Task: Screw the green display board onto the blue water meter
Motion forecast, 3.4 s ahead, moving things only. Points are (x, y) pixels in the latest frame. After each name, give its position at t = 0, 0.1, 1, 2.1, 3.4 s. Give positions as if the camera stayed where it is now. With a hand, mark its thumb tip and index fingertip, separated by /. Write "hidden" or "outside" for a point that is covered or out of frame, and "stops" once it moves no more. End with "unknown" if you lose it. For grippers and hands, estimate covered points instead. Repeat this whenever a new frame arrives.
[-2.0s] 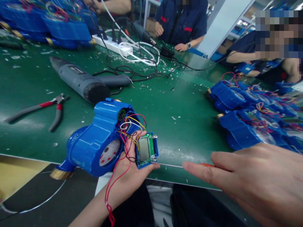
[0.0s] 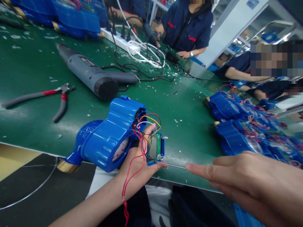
orange-handled screwdriver: hidden (186, 163) (185, 162) (179, 157) (183, 139)
left hand: (163, 160)/(154, 125) (164, 162)/(155, 126) (163, 160)/(151, 123) (169, 161)/(147, 124) (160, 158)/(143, 124)

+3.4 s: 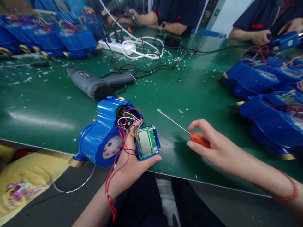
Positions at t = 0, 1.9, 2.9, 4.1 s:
orange-handled screwdriver: (184, 129) (189, 156) (182, 154) (183, 148)
right hand: (189, 141)/(189, 135) (220, 160)/(193, 153) (209, 159)/(189, 153) (207, 151)/(192, 149)

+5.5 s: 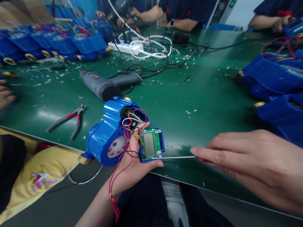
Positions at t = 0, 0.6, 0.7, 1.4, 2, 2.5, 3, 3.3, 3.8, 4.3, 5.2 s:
orange-handled screwdriver: (188, 157) (184, 157) (184, 157) (179, 155) (182, 153) (179, 154) (180, 158) (178, 155) (178, 159) (176, 155) (177, 160)
left hand: (164, 161)/(146, 123) (166, 163)/(148, 124) (167, 164)/(148, 125) (166, 167)/(147, 125) (165, 166)/(150, 128) (167, 166)/(151, 127) (166, 166)/(152, 126) (166, 166)/(152, 126) (166, 166)/(151, 126) (166, 170)/(154, 128) (165, 166)/(151, 125)
right hand: (221, 158)/(200, 160) (213, 156)/(192, 158) (207, 157)/(189, 160) (206, 158)/(184, 153) (212, 150)/(188, 152) (207, 155)/(183, 151) (207, 156)/(182, 159) (206, 156)/(182, 154) (198, 163)/(178, 166) (206, 153)/(180, 151) (195, 169)/(173, 164)

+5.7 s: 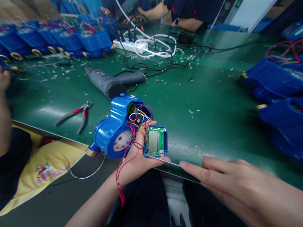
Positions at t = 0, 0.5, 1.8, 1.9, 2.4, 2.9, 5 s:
green display board in blue holder: (156, 142) (156, 140) (157, 139) (156, 139) (156, 139) (157, 140) (155, 133)
orange-handled screwdriver: (180, 165) (184, 167) (185, 167) (185, 168) (185, 171) (185, 163) (118, 176)
left hand: (170, 156)/(154, 123) (171, 155)/(154, 123) (170, 153)/(155, 124) (170, 153)/(154, 123) (170, 151)/(152, 123) (171, 155)/(154, 123) (153, 140)/(154, 123)
right hand: (215, 180)/(180, 167) (199, 178)/(177, 170) (196, 183)/(177, 167) (196, 185)/(177, 167) (195, 189)/(178, 170) (212, 170)/(184, 166) (151, 154)/(153, 162)

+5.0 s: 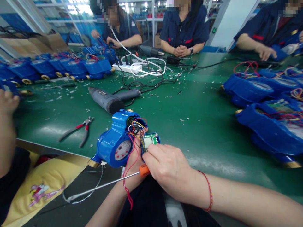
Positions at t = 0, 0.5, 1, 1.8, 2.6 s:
orange-handled screwdriver: (118, 180) (120, 168) (122, 161) (175, 133) (157, 119)
left hand: (148, 148)/(149, 132) (155, 152)/(151, 133) (153, 148)/(149, 134) (162, 161)/(143, 131) (162, 160)/(143, 133)
right hand: (147, 159)/(149, 167) (152, 157)/(149, 162) (147, 155)/(147, 157) (181, 148)/(177, 149) (175, 132)/(168, 128)

